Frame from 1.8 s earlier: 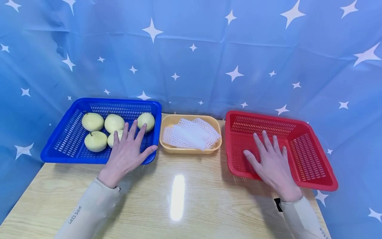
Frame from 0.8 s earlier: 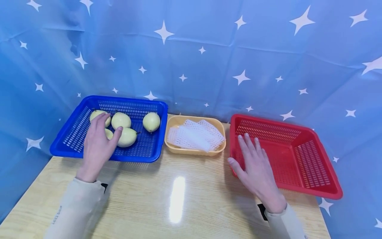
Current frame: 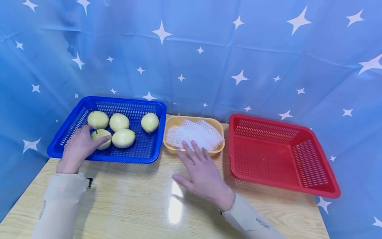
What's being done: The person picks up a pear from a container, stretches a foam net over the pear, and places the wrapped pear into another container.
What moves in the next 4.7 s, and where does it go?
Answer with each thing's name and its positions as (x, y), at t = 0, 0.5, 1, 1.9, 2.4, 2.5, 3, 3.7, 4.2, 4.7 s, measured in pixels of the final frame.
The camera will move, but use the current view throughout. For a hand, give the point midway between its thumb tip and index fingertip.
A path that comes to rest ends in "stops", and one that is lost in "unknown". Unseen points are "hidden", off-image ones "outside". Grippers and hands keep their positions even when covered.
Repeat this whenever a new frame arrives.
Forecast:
pale yellow-green pear: (101, 139) (102, 138) (101, 139) (103, 124) (145, 134) (154, 141) (187, 167) (190, 177) stops
left hand: (103, 131) (106, 135) (104, 135) (109, 121) (147, 135) (158, 141) (192, 168) (195, 179) (187, 168) (185, 142)
right hand: (180, 161) (156, 169) (154, 171) (161, 166) (202, 144) (208, 143) (218, 143) (205, 143) (209, 143) (219, 137)

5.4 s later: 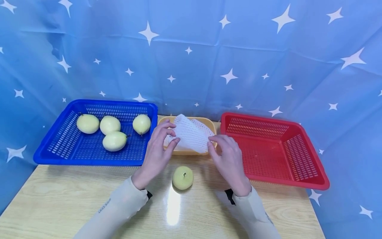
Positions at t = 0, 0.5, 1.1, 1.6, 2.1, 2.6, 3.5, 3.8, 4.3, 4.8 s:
white foam net sleeve: (191, 135) (188, 136) (189, 149) (185, 158) (181, 162) (186, 152) (183, 173) (182, 175) stops
left hand: (181, 138) (177, 140) (186, 154) (182, 150) (183, 139) (179, 138) (177, 164) (179, 163) (178, 162) (175, 166)
right hand: (212, 141) (212, 138) (196, 146) (195, 149) (200, 144) (203, 140) (195, 160) (195, 162) (197, 169) (195, 170)

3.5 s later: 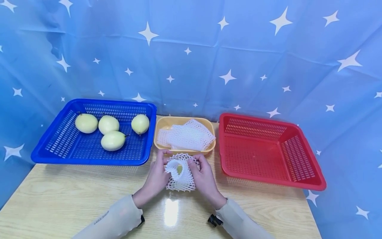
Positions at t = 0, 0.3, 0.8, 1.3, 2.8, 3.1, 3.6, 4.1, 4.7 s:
left hand: (175, 163) (177, 163) (176, 162) (173, 166) (174, 168) (174, 166) (178, 171) (185, 173) (185, 173)
right hand: (193, 160) (193, 162) (195, 169) (193, 170) (196, 173) (196, 170) (196, 171) (190, 174) (190, 173)

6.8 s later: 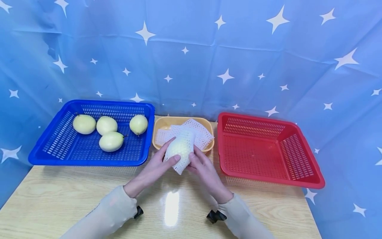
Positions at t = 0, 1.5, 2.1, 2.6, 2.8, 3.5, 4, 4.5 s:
pale yellow-green pear: (179, 151) (188, 147) (187, 147) (190, 148) (187, 147) (175, 145) (175, 147) (178, 147)
white foam net sleeve: (180, 151) (187, 149) (187, 148) (190, 148) (187, 148) (175, 147) (175, 148) (178, 148)
left hand: (182, 146) (184, 154) (183, 159) (174, 142) (175, 141) (174, 136) (176, 138) (179, 141)
right hand: (195, 148) (197, 142) (197, 142) (196, 141) (194, 142) (190, 162) (191, 163) (194, 141)

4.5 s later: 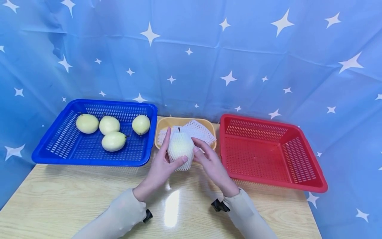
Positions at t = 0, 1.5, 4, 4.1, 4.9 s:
pale yellow-green pear: (181, 148) (215, 145) (281, 151) stops
white foam net sleeve: (181, 149) (215, 146) (281, 152) stops
left hand: (182, 142) (200, 159) (232, 188) (232, 187) (217, 168)
right hand: (197, 143) (224, 141) (280, 148) (281, 144) (270, 143)

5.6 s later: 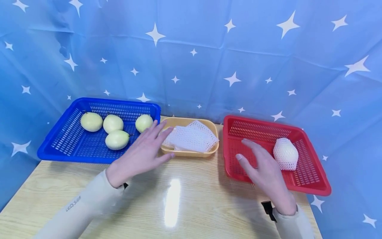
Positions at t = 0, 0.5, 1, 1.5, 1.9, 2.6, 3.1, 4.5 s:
pale yellow-green pear: (117, 140) (117, 140) (117, 140) (118, 138) (118, 139) (118, 141) (119, 134) (153, 140)
left hand: (177, 141) (145, 128) (131, 123) (131, 136) (126, 142) (125, 142) (126, 137) (162, 140)
right hand: (244, 149) (210, 157) (169, 163) (149, 172) (148, 173) (149, 173) (148, 173) (193, 152)

